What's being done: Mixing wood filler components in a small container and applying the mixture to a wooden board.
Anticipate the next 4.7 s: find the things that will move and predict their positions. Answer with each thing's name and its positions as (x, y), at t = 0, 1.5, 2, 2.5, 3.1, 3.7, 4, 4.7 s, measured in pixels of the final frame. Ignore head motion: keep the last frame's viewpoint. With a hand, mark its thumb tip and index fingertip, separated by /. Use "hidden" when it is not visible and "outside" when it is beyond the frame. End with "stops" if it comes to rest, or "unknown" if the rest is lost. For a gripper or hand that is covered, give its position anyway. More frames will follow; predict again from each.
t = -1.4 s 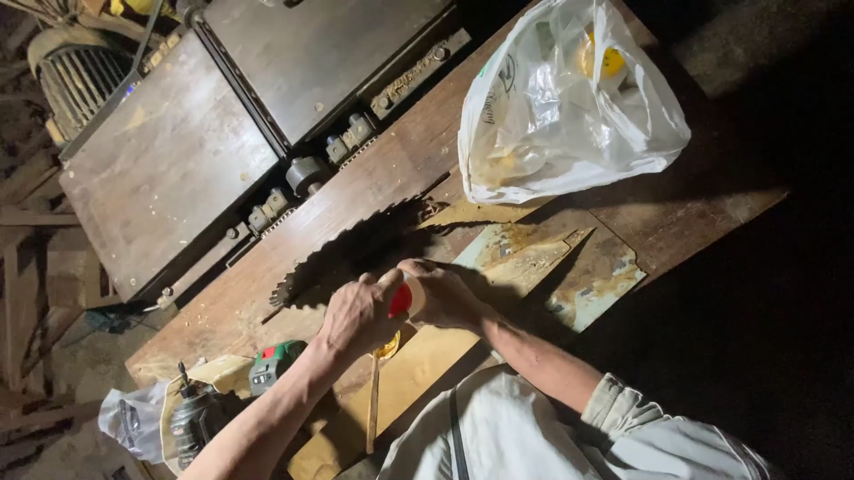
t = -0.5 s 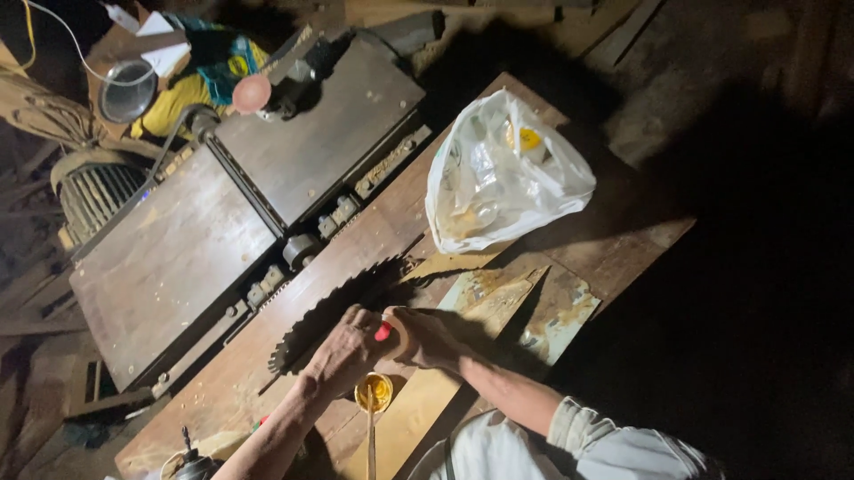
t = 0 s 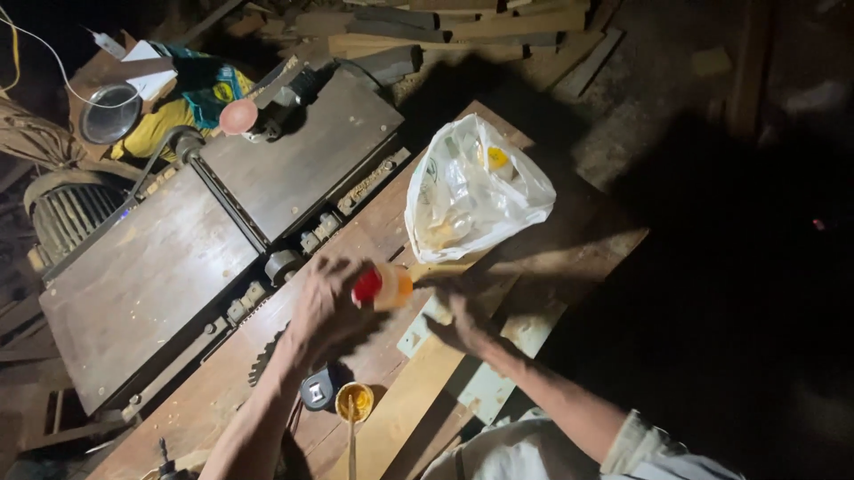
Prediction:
red-capped bottle of amber liquid: (383, 287) (374, 234) stops
white plastic bottle: (498, 167) (495, 174) (519, 97) (471, 233) (385, 334) (381, 357) (382, 363) (376, 362)
yellow bottle cap: (496, 157) (493, 161) (488, 102) (461, 237) (356, 355) (358, 382) (352, 389) (350, 387)
left hand: (365, 312)/(366, 272) (500, 176)/(484, 156) (501, 138)/(468, 80) (479, 260)/(450, 211) (374, 339)/(347, 352) (381, 402)/(346, 367) (360, 368)/(356, 384) (366, 371)/(345, 376)
right hand: (416, 321)/(415, 288) (514, 187)/(503, 165) (499, 196)/(495, 184) (487, 295)/(452, 215) (395, 340)/(373, 302) (388, 374)/(371, 326) (385, 370)/(372, 332) (387, 347)/(372, 330)

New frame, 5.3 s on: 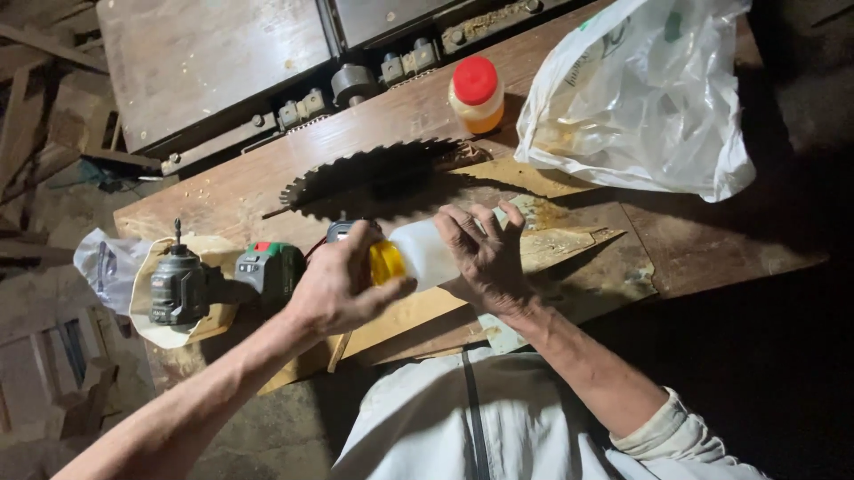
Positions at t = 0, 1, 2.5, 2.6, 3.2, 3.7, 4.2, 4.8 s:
white plastic bottle: (427, 253) (494, 249) (418, 256) (418, 256) (414, 253) stops
yellow bottle cap: (386, 264) (412, 217) stops
wooden stirring stick: (339, 351) (339, 351) (282, 316) stops
left hand: (409, 296)/(387, 252) (429, 242)/(406, 204) (370, 314)/(363, 301) (370, 315)/(364, 301) (374, 318)/(367, 300) (373, 327)/(368, 306) stops
right hand: (442, 242)/(435, 216) (475, 276)/(510, 215) (438, 275)/(408, 230) (443, 273)/(408, 230) (445, 269)/(400, 227) (445, 264)/(395, 228) stops

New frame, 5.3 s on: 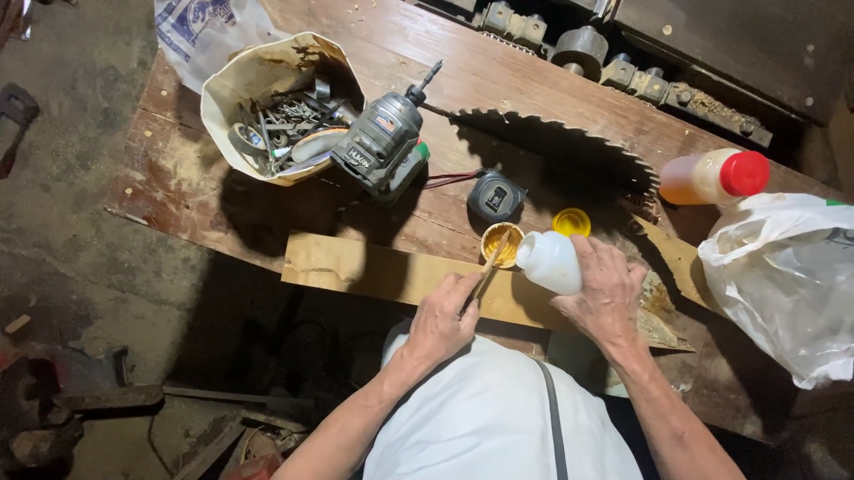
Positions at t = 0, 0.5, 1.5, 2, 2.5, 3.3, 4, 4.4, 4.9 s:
white plastic bottle: (552, 261) (550, 265) (548, 265) (546, 267) (563, 263) (558, 269) (555, 271) (570, 278) (608, 299)
left hand: (473, 302)/(480, 280) (477, 302)/(481, 276) (477, 290)/(490, 274) (484, 289)/(496, 266) (485, 290)/(496, 271) (475, 293)/(487, 276) (478, 290)/(487, 274) (463, 280)/(476, 271) (536, 263)/(564, 232)
right hand: (560, 297)/(574, 238) (555, 300)/(569, 243) (550, 301)/(570, 244) (548, 304)/(567, 245) (544, 288)/(588, 240) (542, 293)/(580, 249) (553, 299)/(577, 248) (546, 308)/(596, 255) (575, 325)/(618, 293)

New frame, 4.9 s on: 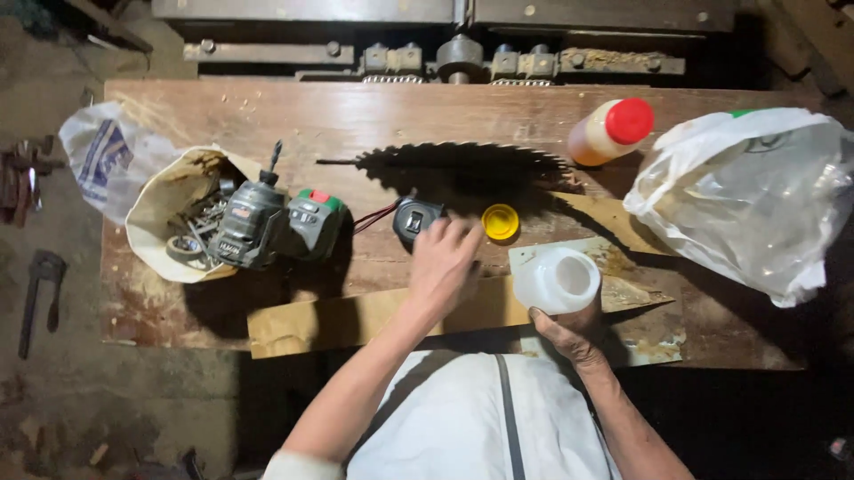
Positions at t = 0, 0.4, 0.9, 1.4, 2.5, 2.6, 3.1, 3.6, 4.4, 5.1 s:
white plastic bottle: (555, 280) (577, 291) (579, 288) (579, 283) (558, 295) (561, 301) (577, 341) (715, 391) outside (767, 410)
yellow bottle cap: (500, 221) (500, 221) (500, 223) (502, 222) (555, 292) (551, 298) (568, 343) (684, 373) outside outside
left hand: (473, 269)/(481, 233) (490, 240)/(495, 195) (495, 251)/(485, 214) (495, 253)/(491, 203) (534, 317)/(564, 270) (541, 324)/(561, 274) (557, 373)/(560, 321) (663, 408)/(665, 338) (832, 444)/outside (820, 458)/(823, 404)
right hand: (534, 314)/(561, 271) (549, 316)/(597, 271) (548, 310)/(586, 266) (540, 307)/(598, 262) (527, 319)/(565, 266) (529, 322)/(570, 271) (543, 346)/(578, 301) (669, 379)/(659, 323) (757, 412)/(825, 374) (691, 325)/(692, 348)

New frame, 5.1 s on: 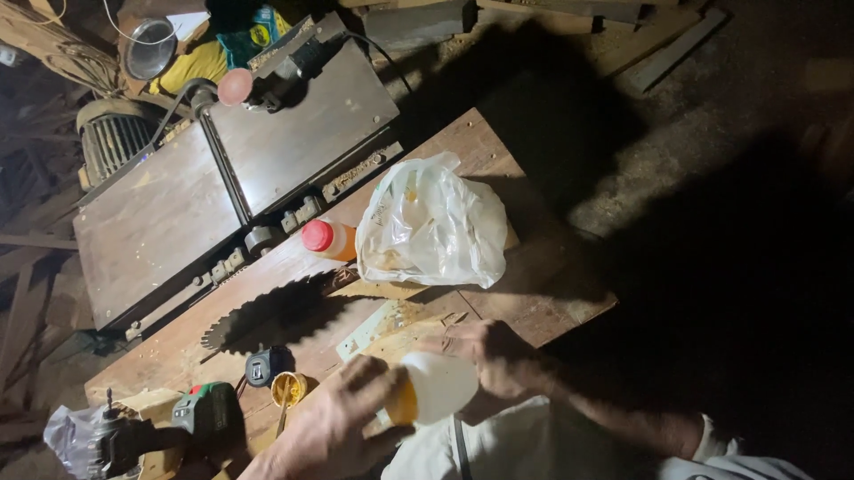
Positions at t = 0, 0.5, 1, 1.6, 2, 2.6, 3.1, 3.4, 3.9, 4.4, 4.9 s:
red-capped bottle of amber liquid: (330, 240) (330, 240) (330, 240) (330, 240) (330, 240) (330, 240) (330, 240) (330, 240) (325, 238) (411, 224) (439, 172)
white plastic bottle: (438, 387) (460, 377) (497, 294) (472, 212) (453, 208) (403, 211) (419, 202) (400, 201) stops
yellow bottle cap: (402, 397) (427, 381) (496, 267) (479, 194) (461, 191) (399, 200) (414, 192) (395, 190) stops
clear bag of yellow powder: hidden hidden (416, 199) (365, 236) (358, 341) (361, 369) (373, 378) (367, 385) (356, 400) (368, 387) (370, 387)
left hand: (409, 419)/(399, 375) (428, 404)/(439, 365) (398, 243)/(406, 218) (315, 247)/(307, 248) (307, 317)/(308, 313) (306, 356)/(306, 360) (320, 368)/(319, 370) (313, 374)/(313, 379) (302, 392)/(306, 390) (317, 372)/(320, 370) (313, 378)/(317, 378)
right hand: (467, 326)/(471, 344) (452, 386)/(444, 347) (490, 333)/(485, 262) (443, 240)/(476, 202) (439, 237)/(469, 191) (408, 231)/(415, 212) (434, 225)/(448, 204) (374, 256)/(368, 227) (316, 268)/(313, 208) (397, 241)/(404, 174) (428, 197)/(444, 141)

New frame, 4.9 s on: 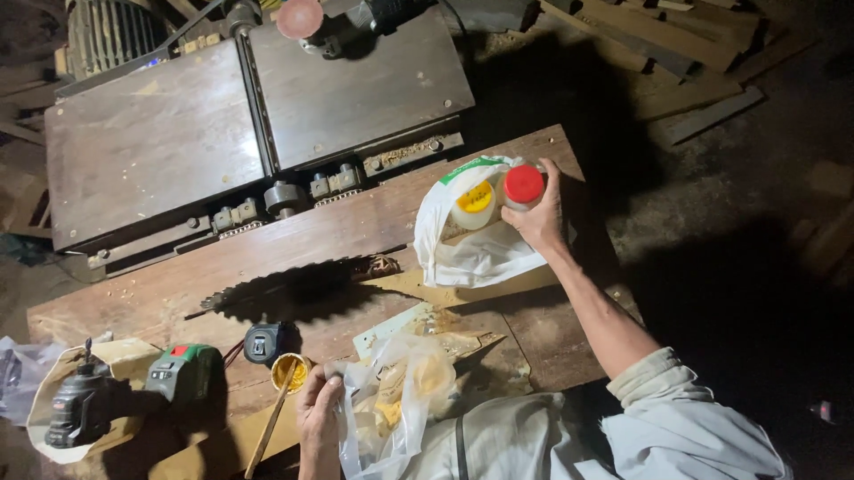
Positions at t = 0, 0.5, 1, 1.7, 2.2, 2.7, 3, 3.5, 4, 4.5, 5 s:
white plastic shopping bag: (483, 227) (498, 227) (514, 214) stops
clear bag of yellow powder: (396, 400) (399, 396) (419, 380) (445, 350) (448, 359) (440, 355) (395, 357) (371, 326) (384, 328) (379, 332) (402, 272)
wooden stirring stick: (271, 419) (271, 419) (271, 419) (271, 419) (271, 419) (271, 419) (271, 419) (275, 408) (280, 397) (284, 386) (263, 393)
left hand: (336, 378)/(339, 379) (341, 372)/(338, 379) (361, 362)/(356, 374) (438, 397)/(455, 382) (473, 342)/(468, 336) (458, 331)/(451, 336) (405, 328)/(399, 325) (298, 364)/(301, 363) (287, 377)/(294, 369) (282, 384)/(282, 371) (257, 392)/(258, 396)
right hand: (500, 213)/(539, 161) (571, 228)/(575, 206) (618, 294)/(604, 286) (475, 359)/(484, 311) (483, 346)/(478, 321) (475, 333)/(471, 322) (431, 346)/(432, 332) (419, 330)/(420, 312) (421, 334)/(423, 323) (417, 337)/(422, 315) (439, 303)/(445, 300)

